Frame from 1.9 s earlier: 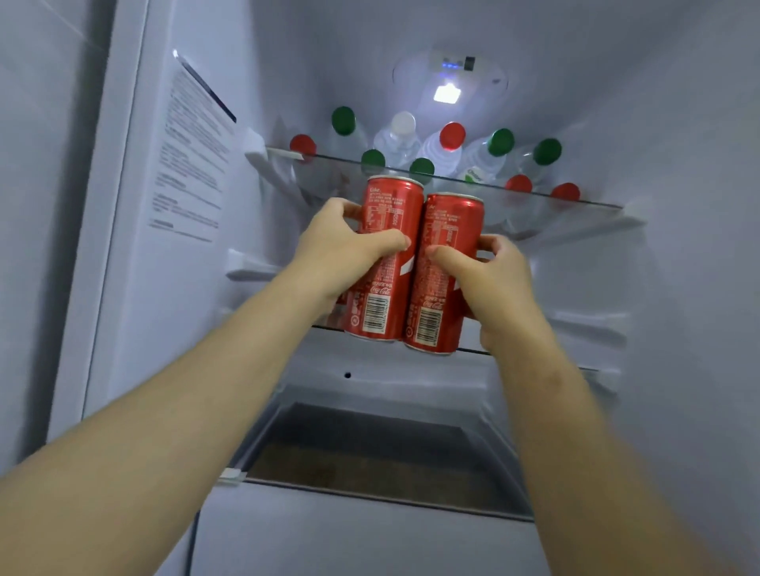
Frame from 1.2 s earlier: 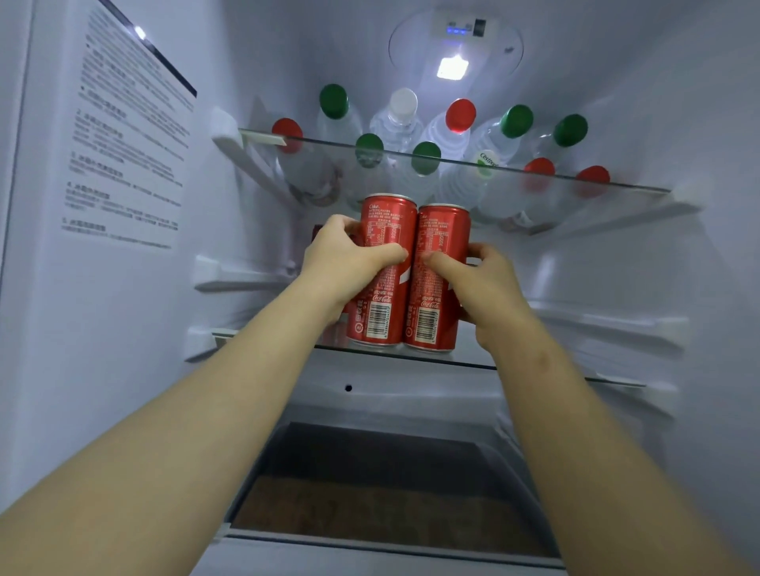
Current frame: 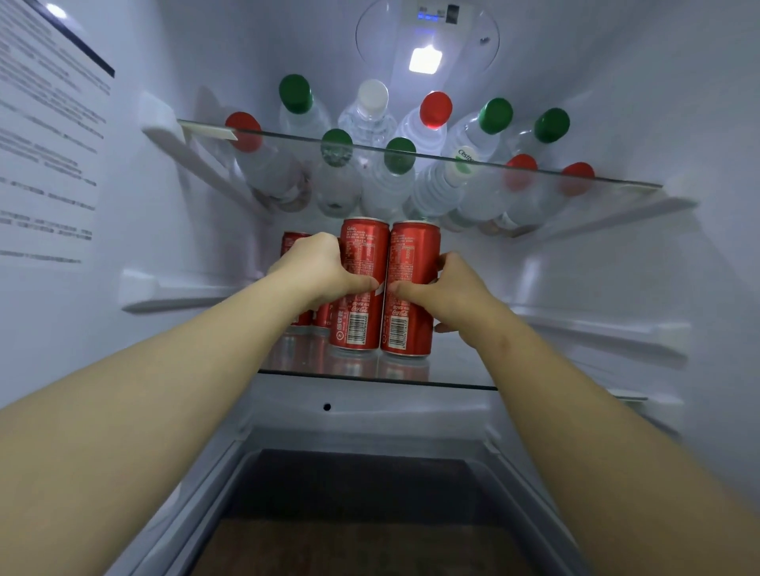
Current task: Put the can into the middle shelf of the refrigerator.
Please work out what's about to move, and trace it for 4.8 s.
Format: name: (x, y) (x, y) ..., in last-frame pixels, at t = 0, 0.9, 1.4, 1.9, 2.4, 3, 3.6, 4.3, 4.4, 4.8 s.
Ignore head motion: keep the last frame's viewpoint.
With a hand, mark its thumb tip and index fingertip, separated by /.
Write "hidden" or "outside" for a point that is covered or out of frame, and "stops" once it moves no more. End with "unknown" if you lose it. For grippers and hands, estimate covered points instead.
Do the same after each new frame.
left hand: (385, 281)/(360, 268) (376, 290)/(353, 270) (379, 289)/(344, 286) (363, 302)/(347, 297) (367, 307)/(348, 299) (362, 303)/(347, 299) (359, 287)/(341, 285) (456, 469)/(440, 453) outside unknown
right hand: (387, 282)/(420, 262) (383, 294)/(404, 279) (391, 305)/(409, 297) (385, 317)/(396, 308) (385, 313)/(393, 299) (385, 318)/(391, 299) (396, 306)/(404, 294) (489, 500)/(485, 424) outside/(513, 545) unknown

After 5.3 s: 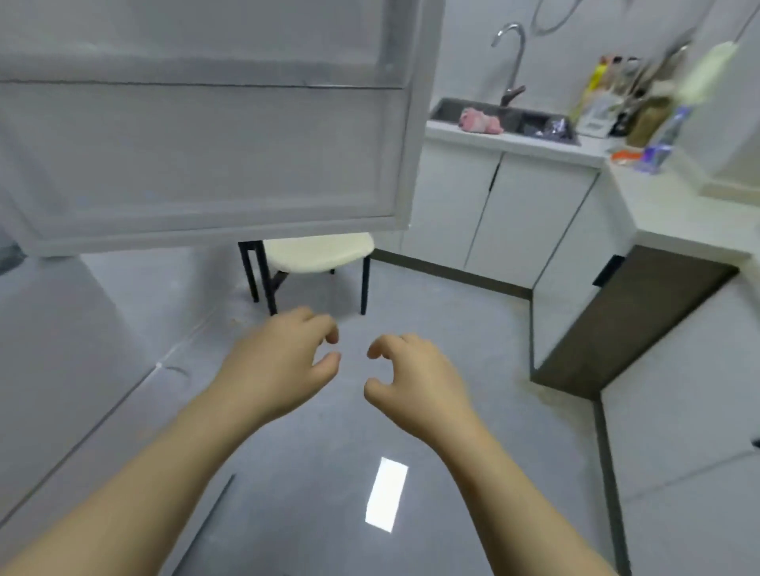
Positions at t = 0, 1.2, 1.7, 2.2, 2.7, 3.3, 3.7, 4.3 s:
left hand: (343, 337)/(342, 325) outside unknown
right hand: (367, 368)/(363, 338) outside unknown

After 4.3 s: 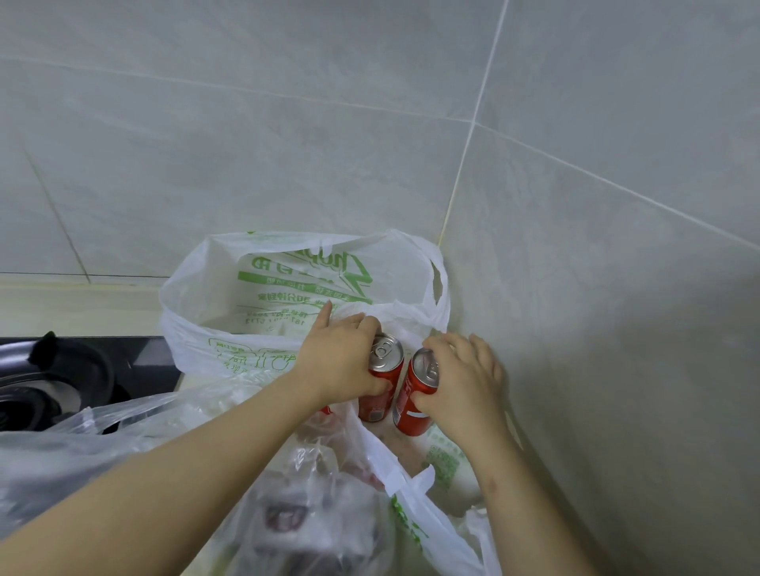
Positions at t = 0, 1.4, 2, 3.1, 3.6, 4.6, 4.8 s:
red cola can: (379, 378) outside outside outside outside hidden hidden
red cola can: (418, 392) outside outside outside outside hidden hidden
left hand: (389, 376)/(378, 330) outside outside outside outside unknown
right hand: (416, 383)/(422, 331) outside outside outside outside unknown

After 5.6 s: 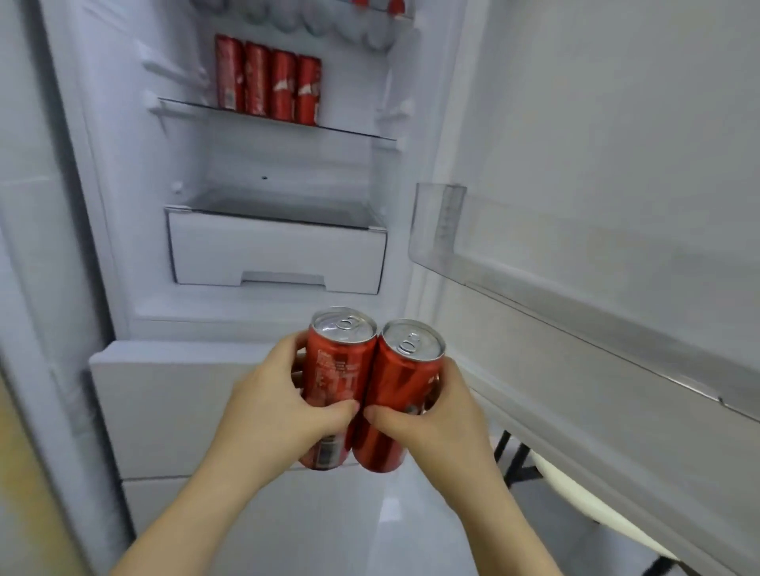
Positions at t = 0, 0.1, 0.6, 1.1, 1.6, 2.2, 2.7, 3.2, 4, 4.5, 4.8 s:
red cola can: (335, 388) (316, 361) (219, 209) (209, 91) (254, 52) (289, 76) (307, 88) (321, 94) (321, 92) (330, 94) (331, 96)
red cola can: (397, 395) (377, 368) (278, 219) (264, 108) (296, 59) (325, 83) (339, 93) (347, 99) (347, 97) (353, 97) (354, 99)
left hand: (358, 408)/(335, 345) (343, 381)/(312, 317) (245, 215)/(209, 161) (229, 89)/(198, 40) (268, 42)/(244, 14) (302, 68)/(285, 53) (319, 81)/(306, 69) (328, 88)/(316, 89) (319, 106)/(323, 101) (323, 119)/(340, 102) (321, 123)/(339, 106)
right hand: (367, 416)/(400, 365) (348, 389)/(378, 338) (253, 229)/(273, 191) (233, 97)/(252, 73) (268, 43)/(284, 28) (299, 69)/(318, 64) (313, 84)/(333, 76) (323, 95)/(348, 89) (338, 115)/(341, 108) (336, 125)/(340, 115) (335, 131)/(342, 122)

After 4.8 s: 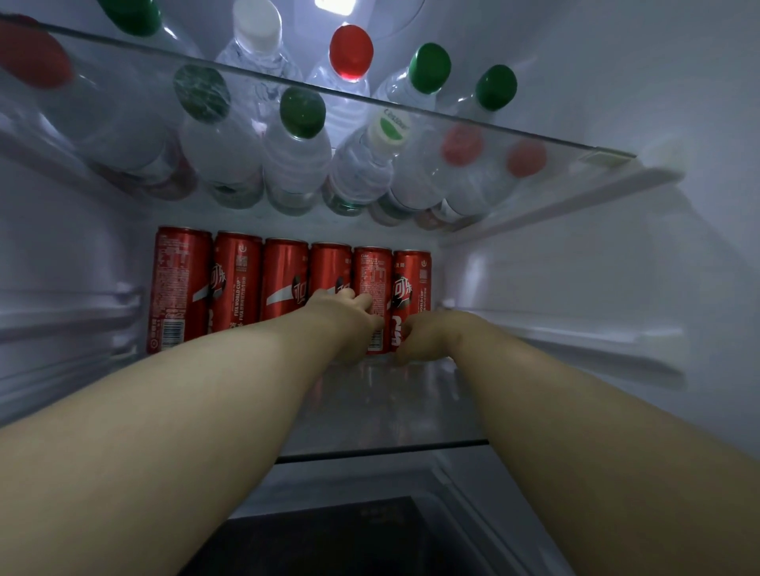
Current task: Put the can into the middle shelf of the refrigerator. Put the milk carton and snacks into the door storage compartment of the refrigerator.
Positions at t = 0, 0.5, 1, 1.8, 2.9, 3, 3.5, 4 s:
left hand: (357, 349)/(385, 313) (354, 339)/(367, 322) (363, 344)/(362, 333) unknown
right hand: (388, 362)/(392, 337) (393, 347)/(398, 338) (403, 337)/(409, 325) unknown

